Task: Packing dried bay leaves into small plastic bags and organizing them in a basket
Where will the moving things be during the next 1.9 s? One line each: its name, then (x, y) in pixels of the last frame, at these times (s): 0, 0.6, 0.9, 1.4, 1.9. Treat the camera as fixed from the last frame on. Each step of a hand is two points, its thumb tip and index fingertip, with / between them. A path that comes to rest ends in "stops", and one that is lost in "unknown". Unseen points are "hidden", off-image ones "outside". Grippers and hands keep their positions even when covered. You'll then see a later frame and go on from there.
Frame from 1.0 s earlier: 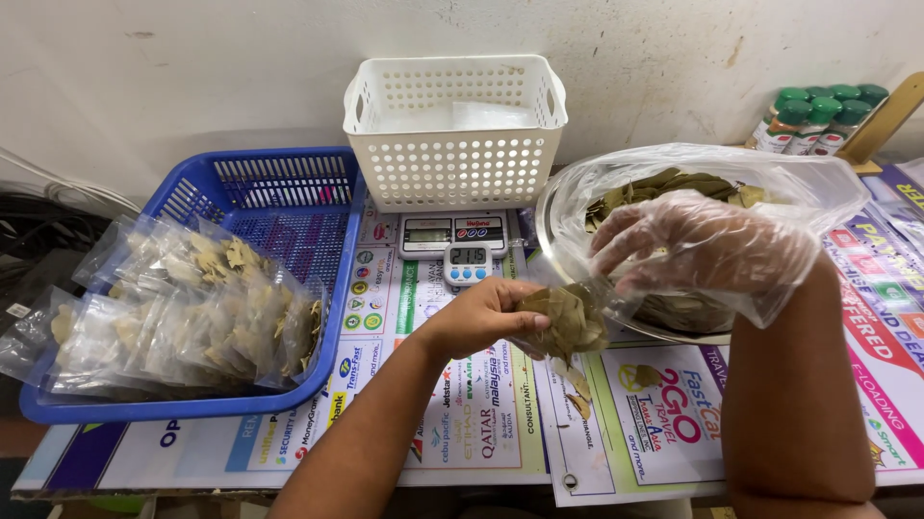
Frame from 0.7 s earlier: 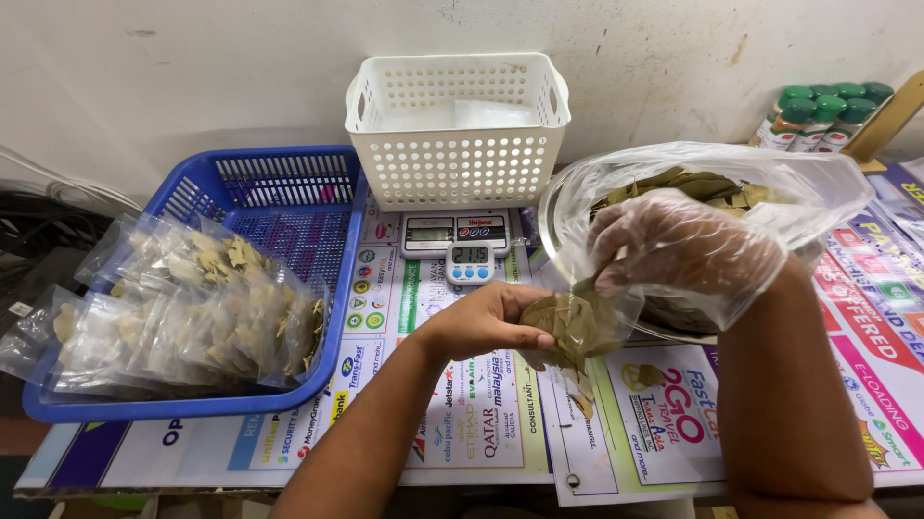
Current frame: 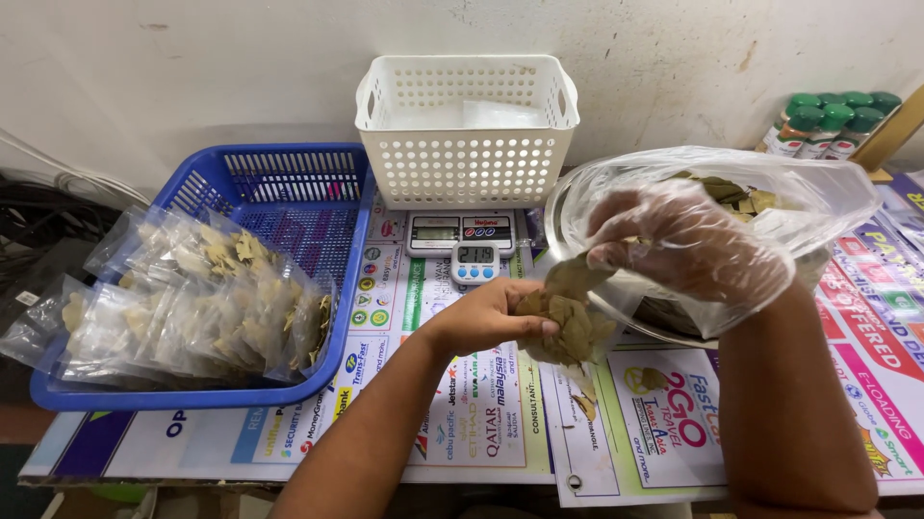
small clear plastic bag of bay leaves: (569, 317) (567, 304) stops
left hand: (560, 330)/(568, 323) (554, 329)/(582, 285) (556, 331)/(578, 280) (554, 327)/(574, 272) (558, 330)/(574, 293)
right hand: (593, 258)/(597, 269) (640, 196)/(638, 192) (650, 199)/(666, 198) (684, 181)/(688, 182) (700, 166)/(694, 166)

